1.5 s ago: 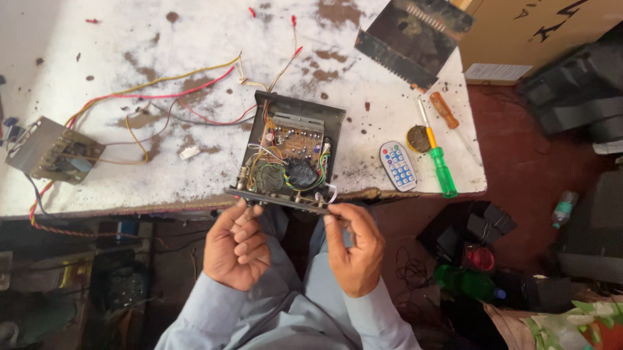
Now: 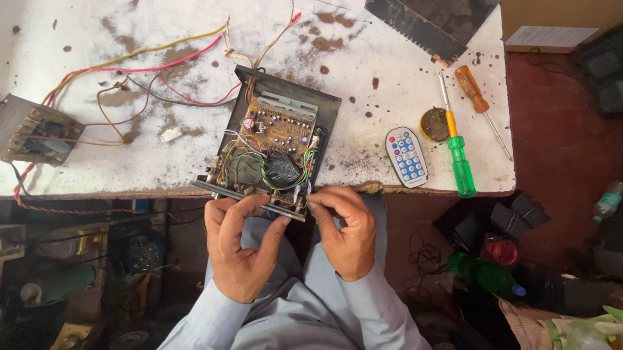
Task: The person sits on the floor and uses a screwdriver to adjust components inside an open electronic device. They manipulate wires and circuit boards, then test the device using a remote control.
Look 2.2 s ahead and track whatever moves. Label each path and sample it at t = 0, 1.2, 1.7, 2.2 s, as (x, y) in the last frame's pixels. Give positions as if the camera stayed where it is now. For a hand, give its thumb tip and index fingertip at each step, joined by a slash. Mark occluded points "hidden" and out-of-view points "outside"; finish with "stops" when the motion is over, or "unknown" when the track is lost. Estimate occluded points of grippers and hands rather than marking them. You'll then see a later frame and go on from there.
left hand: (286, 220)/(264, 196) (276, 219)/(262, 193) (263, 226)/(250, 199) (237, 244)/(224, 228)

